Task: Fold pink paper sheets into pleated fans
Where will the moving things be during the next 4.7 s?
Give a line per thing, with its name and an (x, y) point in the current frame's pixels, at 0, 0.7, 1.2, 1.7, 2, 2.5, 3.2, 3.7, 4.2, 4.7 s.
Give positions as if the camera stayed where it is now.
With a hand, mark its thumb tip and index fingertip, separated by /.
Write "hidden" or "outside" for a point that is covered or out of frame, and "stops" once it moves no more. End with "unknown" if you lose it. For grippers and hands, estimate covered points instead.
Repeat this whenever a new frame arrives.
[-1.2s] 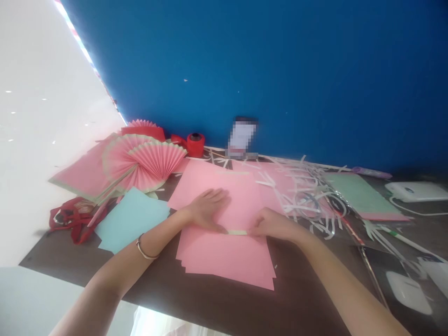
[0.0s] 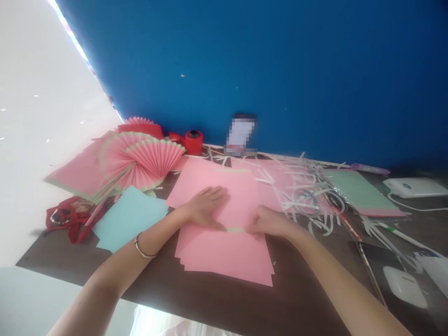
light green paper strip: hidden hidden hidden hidden hidden hidden hidden (288, 189) (254, 200) (263, 204)
right hand: (250, 230)/(256, 238) (247, 230)/(259, 237) (238, 241)/(233, 221) (266, 247)/(255, 227) (264, 247)/(260, 224) (261, 263)/(251, 238) (346, 180)/(337, 181) (298, 210)/(294, 197) (275, 216)/(273, 217) (283, 211)/(282, 211)

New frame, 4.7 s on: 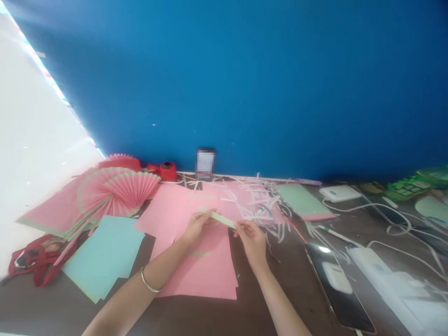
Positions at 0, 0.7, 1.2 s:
right hand: (236, 224)/(238, 224) (245, 221)/(245, 219) (240, 226)/(241, 228)

